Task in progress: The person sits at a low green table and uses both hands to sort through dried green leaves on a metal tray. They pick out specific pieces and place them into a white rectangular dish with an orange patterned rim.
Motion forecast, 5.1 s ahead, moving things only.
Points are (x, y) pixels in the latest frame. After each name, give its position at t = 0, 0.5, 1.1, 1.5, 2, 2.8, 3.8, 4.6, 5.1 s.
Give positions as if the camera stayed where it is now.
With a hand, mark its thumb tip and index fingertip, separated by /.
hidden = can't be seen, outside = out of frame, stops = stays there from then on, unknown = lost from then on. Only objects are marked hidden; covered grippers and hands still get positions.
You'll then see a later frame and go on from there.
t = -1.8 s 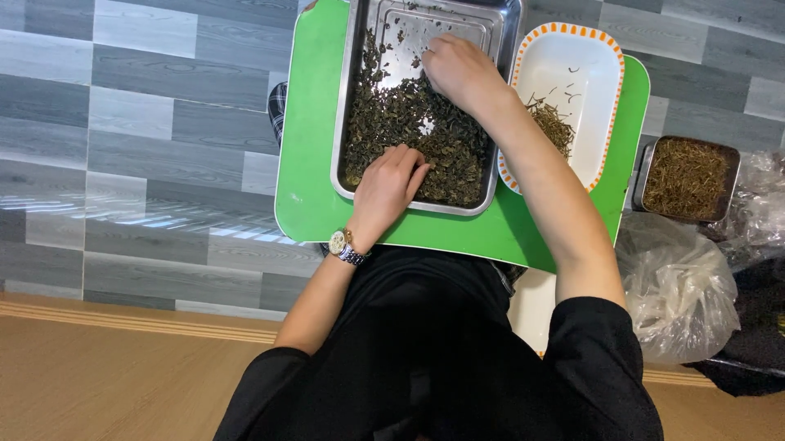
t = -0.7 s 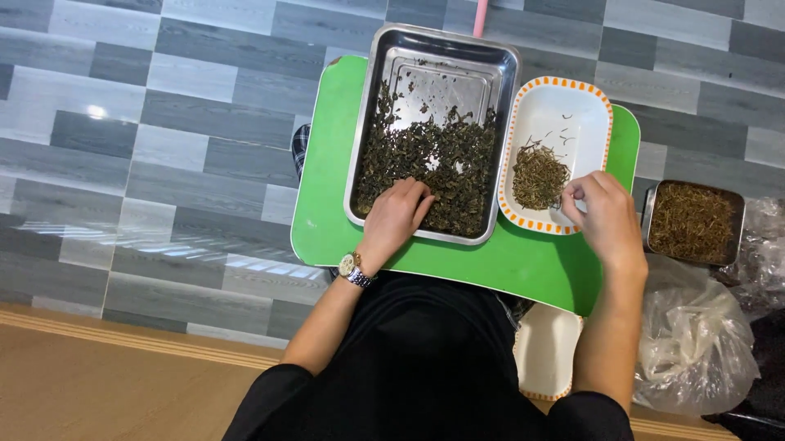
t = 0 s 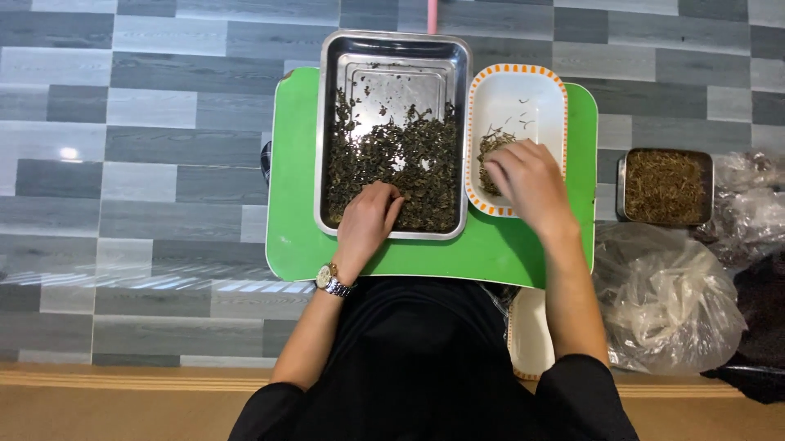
left hand: (402, 200)/(397, 201) (403, 203)/(396, 202) (402, 200)/(395, 198) (422, 150)/(413, 150) (422, 137)/(426, 133) (423, 142)/(420, 136) (431, 146)/(433, 144) (423, 144)/(425, 143) (422, 144)/(425, 144)
right hand: (485, 163)/(487, 164) (430, 167)/(441, 141) (476, 162)/(469, 147) (496, 175)/(499, 170) (495, 178)/(499, 173) (506, 178)/(508, 176) stops

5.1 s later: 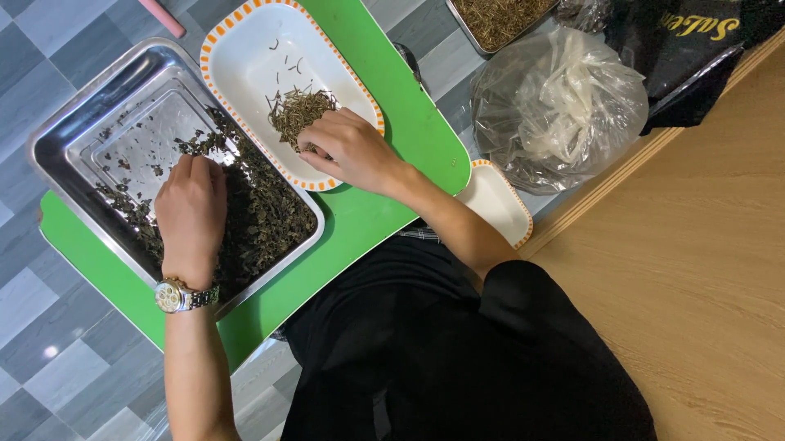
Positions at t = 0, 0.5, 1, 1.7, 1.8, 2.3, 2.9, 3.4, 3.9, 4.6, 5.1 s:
dried green leaves: (221, 208) (220, 205) (221, 218) (233, 210) (234, 210) (218, 218) (219, 219) (221, 209) (219, 218) (213, 215) (201, 218)
left hand: (214, 177)/(212, 178) (237, 196)/(218, 186) (206, 203)/(193, 194) (199, 174)/(204, 161) (201, 171)/(204, 161) (174, 196)/(185, 175) (212, 172)/(212, 176) (243, 157)/(228, 146) (226, 171)/(215, 165) (228, 215)/(216, 209) (256, 253)/(238, 238)
right hand: (303, 152)/(303, 151) (303, 153)/(302, 150) (294, 160)/(291, 154) (293, 159)/(292, 157) (293, 159)/(293, 158) (291, 159)/(291, 157) (287, 163)/(286, 161) (296, 159)/(291, 153) (269, 181)/(266, 167) (253, 176)/(244, 168) (270, 226)/(243, 205)

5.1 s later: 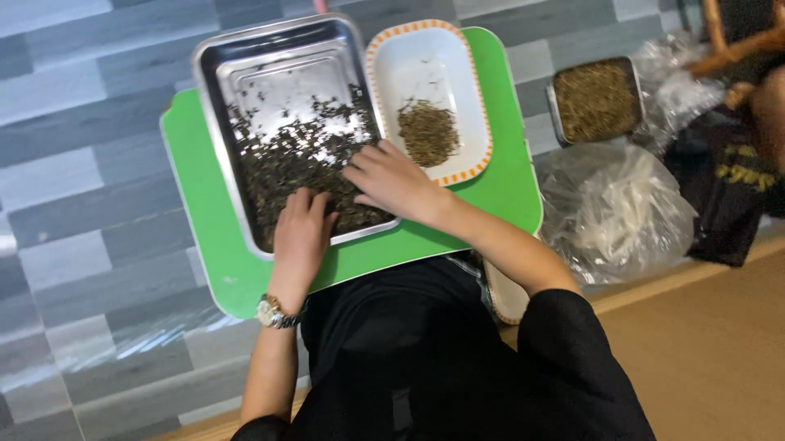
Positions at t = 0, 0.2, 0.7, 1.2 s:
left hand: (336, 219)/(328, 200) (333, 214)/(327, 199) (328, 206)/(323, 212) (327, 203)/(318, 210)
right hand: (359, 201)/(350, 173) (363, 208)/(357, 183) (362, 199)/(357, 183) (354, 168)/(367, 162)

